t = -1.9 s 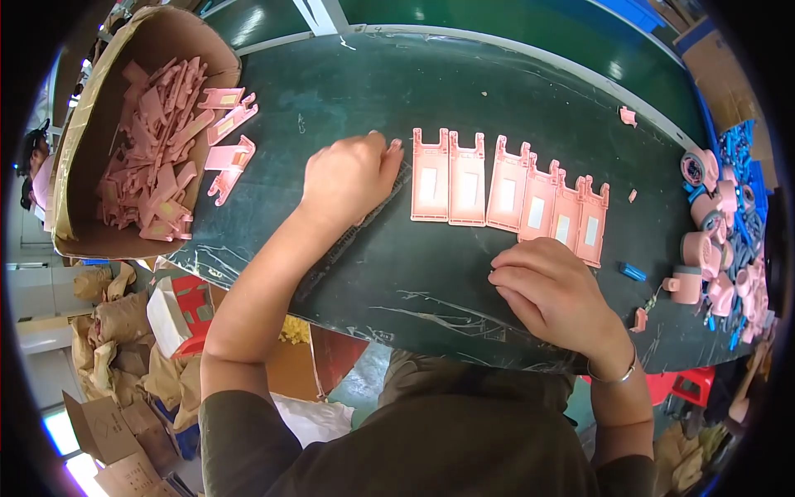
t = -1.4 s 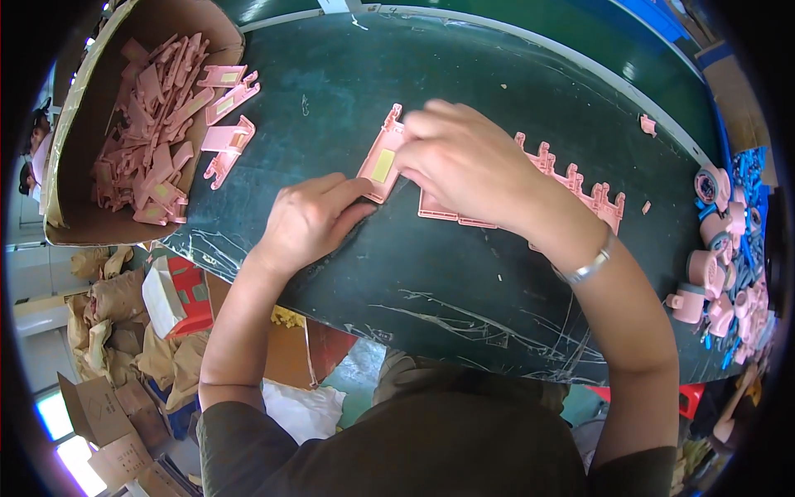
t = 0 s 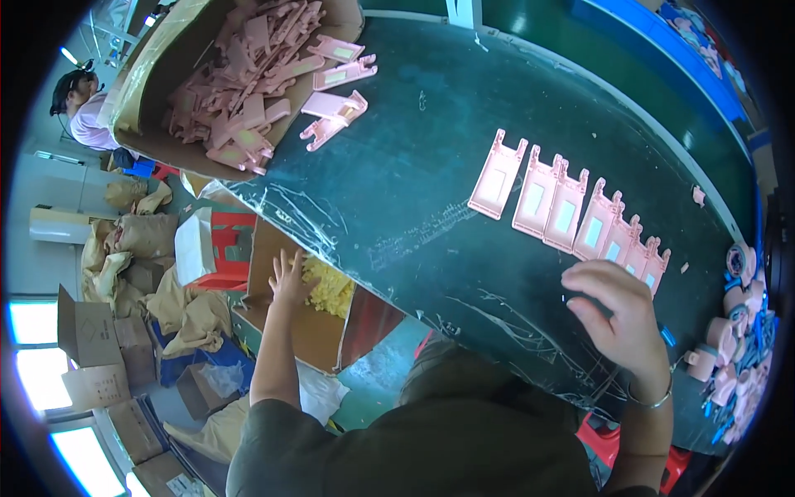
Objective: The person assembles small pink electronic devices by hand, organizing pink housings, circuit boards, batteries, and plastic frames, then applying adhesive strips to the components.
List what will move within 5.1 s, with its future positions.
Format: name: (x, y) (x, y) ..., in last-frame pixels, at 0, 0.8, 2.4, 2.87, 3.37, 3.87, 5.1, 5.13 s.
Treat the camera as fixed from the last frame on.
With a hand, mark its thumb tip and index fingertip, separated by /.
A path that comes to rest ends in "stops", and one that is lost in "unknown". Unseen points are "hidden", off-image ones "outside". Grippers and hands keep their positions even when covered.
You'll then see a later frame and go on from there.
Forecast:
pink plastic housing plate: (496, 179) (496, 179) (506, 181) (520, 210) stops
pink plastic housing plate: (334, 124) (421, 165) (463, 176) (473, 189) hidden hidden (489, 194) (489, 194)
pink plastic housing plate: (324, 104) (400, 138) (432, 168) (460, 172) hidden hidden (451, 183) (452, 185)
yellow adhesive backing strip: hidden hidden (430, 174) (454, 178) hidden hidden (450, 186) (449, 188)
left hand: (296, 267)/(287, 253) (398, 159)/(398, 118) (436, 132)/(424, 136) (456, 217)/(459, 195) (425, 209)/(434, 199) (406, 130)/(444, 130) (437, 216)/(439, 210) (437, 216)/(439, 210)
right hand: (569, 305)/(572, 287) (563, 318)/(568, 298) (541, 161)/(520, 138) (503, 192)/(503, 192) (405, 186)/(408, 162) (425, 174)/(435, 170) (463, 176)/(465, 172) (464, 180)/(464, 176)

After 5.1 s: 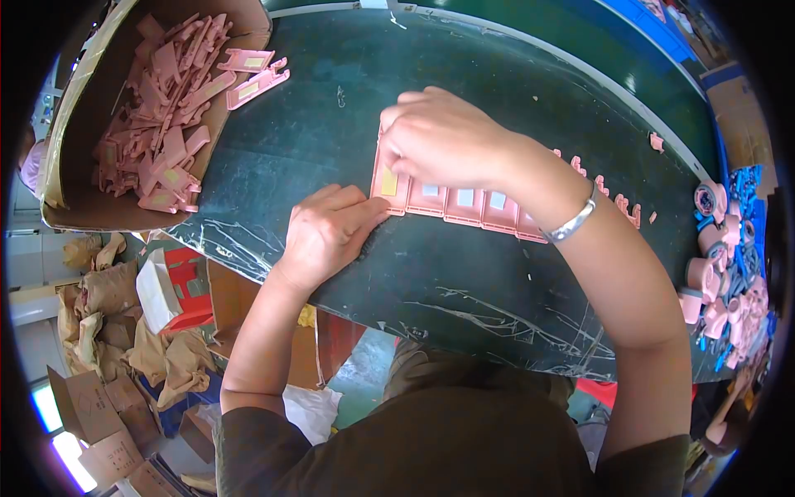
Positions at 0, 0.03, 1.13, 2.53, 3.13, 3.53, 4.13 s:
pink plastic housing plate: (255, 86) (255, 86) (255, 86) (255, 86) (351, 164) (357, 174) (357, 174)
yellow adhesive backing strip: (248, 89) (248, 89) (248, 89) (248, 89) (310, 111) (358, 131) hidden
left hand: (382, 216)/(382, 209) (382, 215)/(383, 209) (245, 224)/(266, 219) (327, 200)/(316, 172) (346, 210)/(348, 191) (326, 213)/(323, 180) (246, 296)/(242, 290)
right hand: (402, 167)/(404, 162) (403, 172)/(404, 167) (437, 313)/(427, 282) (539, 253)/(537, 244) (362, 184)/(369, 183) (358, 137)/(368, 133) (503, 276)/(495, 258)

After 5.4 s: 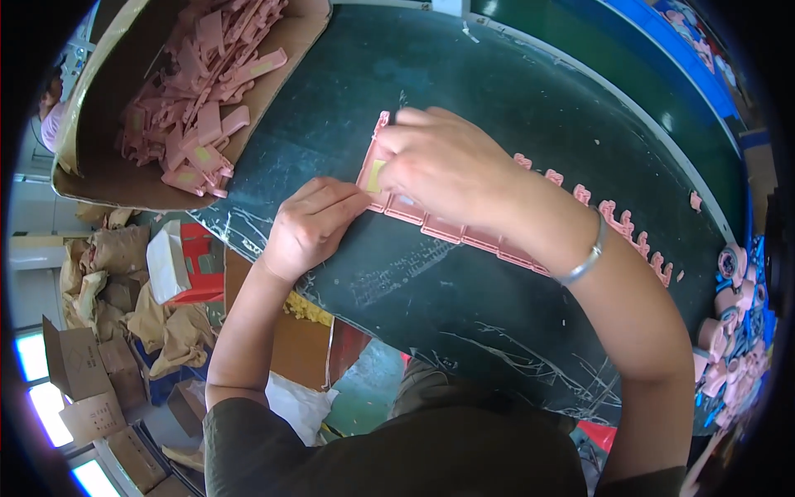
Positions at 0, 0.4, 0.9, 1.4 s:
pink plastic housing plate: (378, 169) (374, 185) (378, 168) (378, 168)
yellow adhesive backing strip: (375, 175) (362, 207) (344, 252) hidden
left hand: (350, 211)/(365, 198) (351, 213)/(366, 198) (349, 269)/(334, 222) (230, 259)/(213, 243)
right hand: (402, 182)/(407, 184) (382, 155)/(386, 153) (372, 267)/(372, 257) (540, 374)/(533, 362)

